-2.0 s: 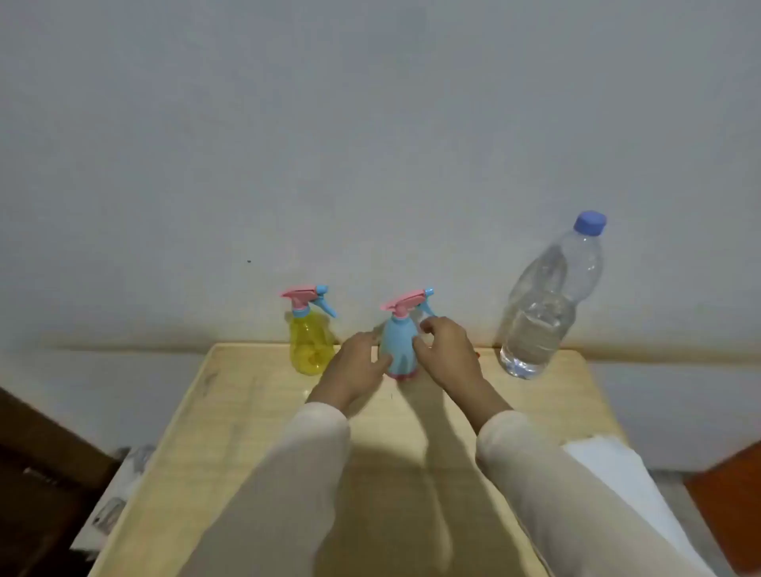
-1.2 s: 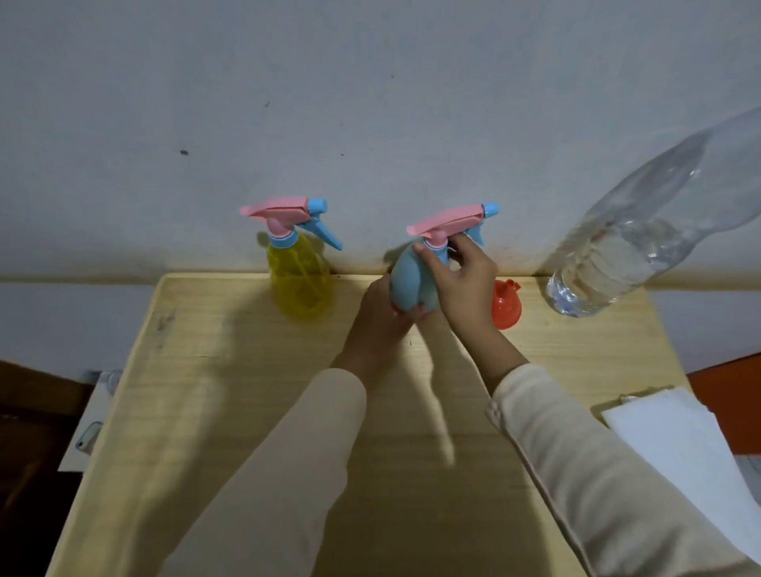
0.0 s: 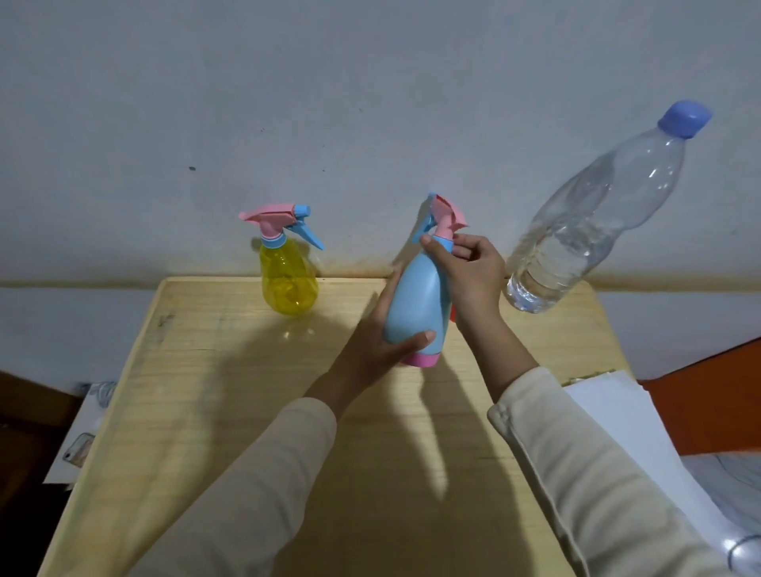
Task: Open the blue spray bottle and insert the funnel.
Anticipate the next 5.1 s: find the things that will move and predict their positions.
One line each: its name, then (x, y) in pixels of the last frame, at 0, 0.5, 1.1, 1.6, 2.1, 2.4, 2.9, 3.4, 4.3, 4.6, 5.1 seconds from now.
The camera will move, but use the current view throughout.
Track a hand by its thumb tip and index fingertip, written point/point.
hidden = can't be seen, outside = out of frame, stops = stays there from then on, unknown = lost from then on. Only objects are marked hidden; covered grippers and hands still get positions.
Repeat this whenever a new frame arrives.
blue spray bottle body: (419, 305) (423, 317) (402, 325) (360, 350) (367, 340) (356, 349) (356, 359) (356, 359) (359, 364) (353, 366) (362, 369)
pink and blue spray nozzle: (444, 215) (460, 217) (455, 215) (528, 143) (426, 342) (395, 358) stops
red funnel: (453, 313) (453, 313) (453, 313) (453, 313) (453, 313) (453, 313) (456, 303) (436, 316) (360, 312) (343, 312) (350, 318)
left hand: (438, 330)/(404, 265) (444, 351)/(404, 273) (421, 362)/(382, 284) (384, 385)/(343, 312) (388, 372)/(335, 313) (379, 384)/(332, 319) (377, 390)/(336, 328) (390, 392)/(343, 330) (380, 369)/(348, 328) (379, 369)/(345, 325) (381, 390)/(334, 345)
right hand: (421, 237)/(443, 239) (450, 245)/(441, 253) (435, 244)/(420, 239) (501, 195)/(495, 188) (429, 364)/(433, 367) (427, 349)/(430, 360) (437, 317)/(469, 289) (412, 343)/(436, 295) (330, 339)/(334, 265) (313, 334)/(324, 271) (337, 351)/(348, 276)

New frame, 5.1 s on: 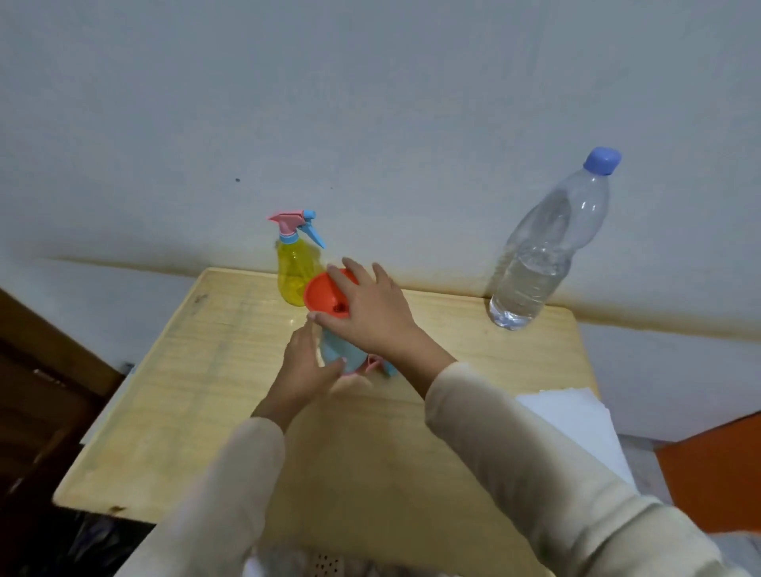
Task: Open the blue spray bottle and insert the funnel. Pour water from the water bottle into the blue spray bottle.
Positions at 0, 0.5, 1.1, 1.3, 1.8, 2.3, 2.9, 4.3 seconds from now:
clear plastic water bottle: (548, 246) (548, 246) (562, 238) (562, 257) (562, 391) (502, 443) (501, 474) (501, 486)
blue bottle cap: (602, 161) (602, 161) (602, 165) (614, 182) (655, 294) (559, 368) (577, 403) (572, 399)
left hand: (352, 362)/(322, 324) (497, 306)/(471, 270) (585, 237)/(546, 193) (594, 260)/(558, 204) (619, 410)/(567, 303) (556, 477)/(500, 371) (566, 387)/(591, 341) (610, 372)/(536, 355)
right hand: (312, 311)/(332, 262) (510, 316)/(528, 301) (521, 270)/(557, 255) (517, 293)/(561, 276) (499, 432)/(561, 388) (449, 489)/(502, 441) (465, 459)/(516, 360) (472, 458)/(519, 359)

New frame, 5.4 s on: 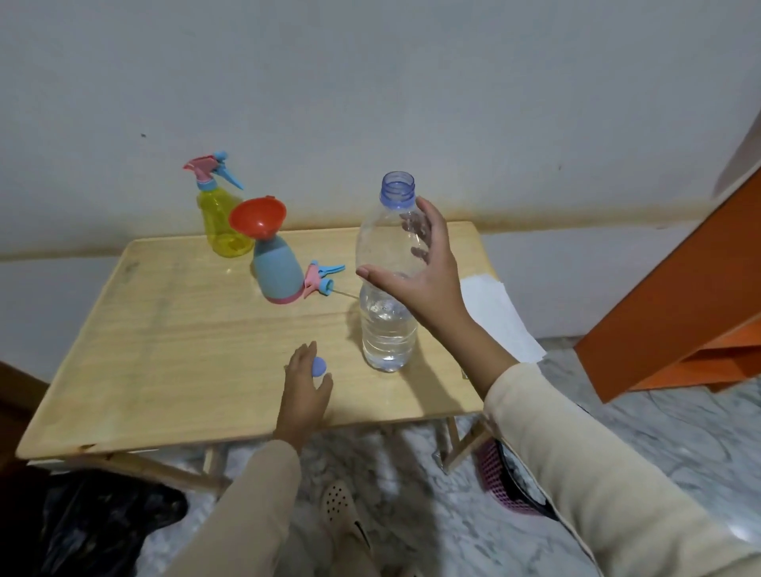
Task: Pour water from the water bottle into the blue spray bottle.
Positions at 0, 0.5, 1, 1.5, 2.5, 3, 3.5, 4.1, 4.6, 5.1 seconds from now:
clear plastic water bottle: (391, 277) (393, 276) (359, 269) (355, 267) (370, 260) (371, 256) (372, 254) (378, 250) (377, 248) (373, 259)
left hand: (325, 375)/(316, 345) (432, 265)/(374, 183) (358, 237)/(308, 174) (301, 220)/(264, 195) (301, 223)/(276, 216) (300, 224)/(281, 221) (300, 225)/(281, 223) (304, 224)/(285, 222) (304, 222)/(287, 221) (301, 220)/(280, 216)
right hand: (360, 272)/(415, 203) (367, 331)/(406, 259) (344, 326)/(376, 258) (362, 311)/(360, 227) (380, 293)/(366, 222) (383, 289)/(365, 216) (383, 287)/(363, 215) (388, 285)/(368, 214) (388, 281)/(368, 212) (379, 290)/(367, 218)

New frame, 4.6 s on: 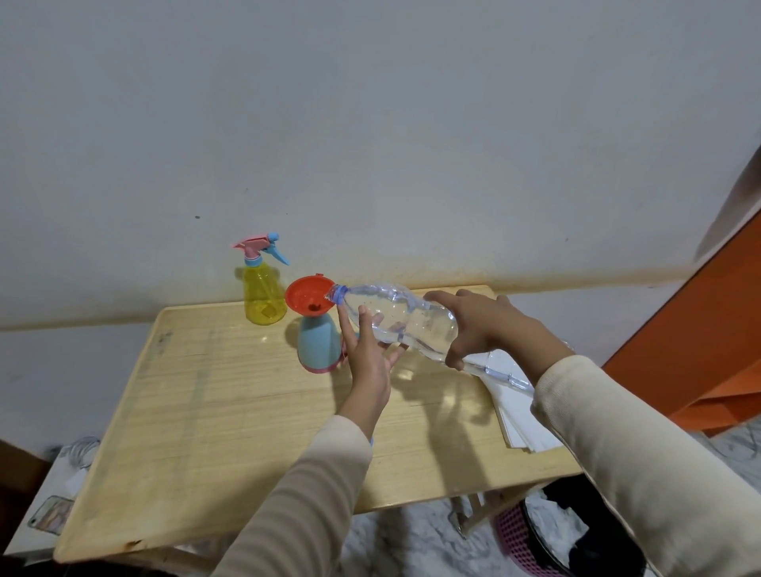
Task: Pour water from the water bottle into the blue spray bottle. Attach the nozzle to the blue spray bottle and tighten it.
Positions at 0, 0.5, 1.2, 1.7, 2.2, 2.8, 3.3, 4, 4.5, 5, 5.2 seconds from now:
red funnel: (310, 295) (310, 295) (310, 295) (310, 295) (310, 295) (310, 295) (310, 295) (305, 290) (387, 300) (402, 328) (403, 330)
clear plastic water bottle: (432, 327) (427, 337) (472, 313) (494, 335) (498, 343) stops
left hand: (367, 305)/(344, 301) (365, 304)/(339, 297) (479, 276)/(461, 228) (518, 319)/(511, 267) (525, 335)/(520, 280) (492, 358)/(491, 303) (301, 342)/(295, 310) (294, 351)/(307, 325) (323, 330)/(313, 314) stops
right hand: (452, 364)/(425, 296) (442, 371)/(423, 300) (445, 358)/(489, 290) (463, 378)/(507, 321) (475, 385)/(508, 335) (501, 392)/(516, 362) (361, 349)/(379, 318) (286, 309)/(312, 271) (367, 312)/(398, 285) (381, 344)/(414, 314) (358, 344)/(365, 327)

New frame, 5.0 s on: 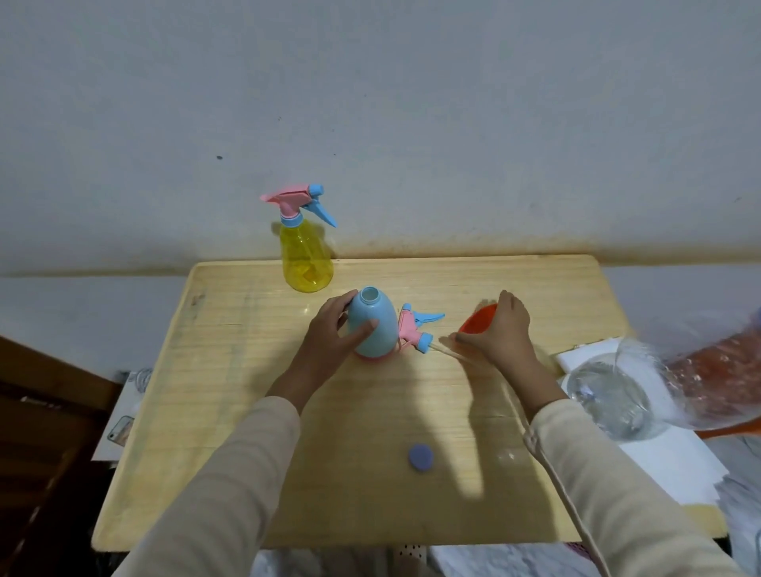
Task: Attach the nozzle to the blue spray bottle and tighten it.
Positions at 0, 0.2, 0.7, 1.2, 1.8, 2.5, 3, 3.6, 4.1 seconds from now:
blue spray bottle body: (373, 324) (373, 324) (373, 324) (373, 326) (372, 325) (389, 302) (368, 292) (324, 319) (322, 325)
pink and blue spray nozzle: (411, 328) (410, 326) (422, 300) (438, 138) (376, 252) (401, 225) (391, 174) (358, 149) (298, 118)
left hand: (374, 320)/(362, 290) (373, 321)/(361, 291) (377, 322)/(363, 290) (375, 323)/(362, 295) (375, 320)/(358, 295) (407, 326)/(369, 258) (397, 322)/(344, 226) (358, 374)/(266, 227) (355, 393)/(256, 222)
right hand: (450, 336)/(496, 299) (420, 335)/(429, 311) (425, 311)/(429, 312) (408, 172)/(419, 161) (364, 276)/(369, 264) (400, 252)/(392, 240) (378, 201)/(366, 201) (318, 199)/(297, 206) (306, 212)/(313, 178)

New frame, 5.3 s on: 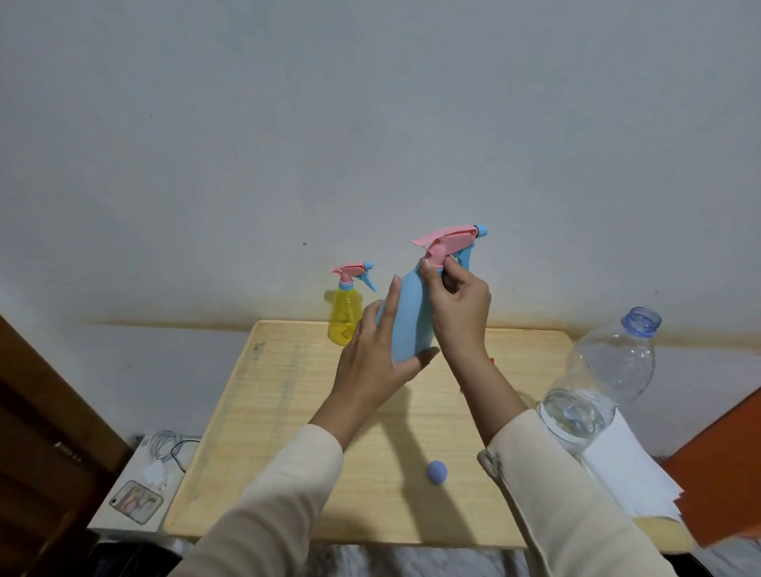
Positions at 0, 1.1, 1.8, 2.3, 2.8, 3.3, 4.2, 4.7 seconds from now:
blue spray bottle body: (409, 319) (337, 410) (354, 513) (347, 545) (338, 545) (334, 539) (348, 491) (427, 350)
pink and blue spray nozzle: (449, 243) (381, 309) (344, 405) (320, 433) (316, 432) (312, 429) (348, 391) (441, 294)
left hand: (437, 351)/(396, 273) (357, 451)/(313, 373) (281, 497)/(255, 514) (263, 515)/(249, 523) (266, 509)/(252, 515) (262, 505)/(245, 514) (295, 467)/(279, 470) (448, 380)/(421, 332)
right hand: (423, 259)/(421, 281) (359, 315)/(358, 315) (335, 420)/(340, 425) (320, 449)/(325, 451) (312, 450)/(314, 451) (310, 446)/(313, 448) (337, 406)/(341, 414) (427, 300)/(435, 293)

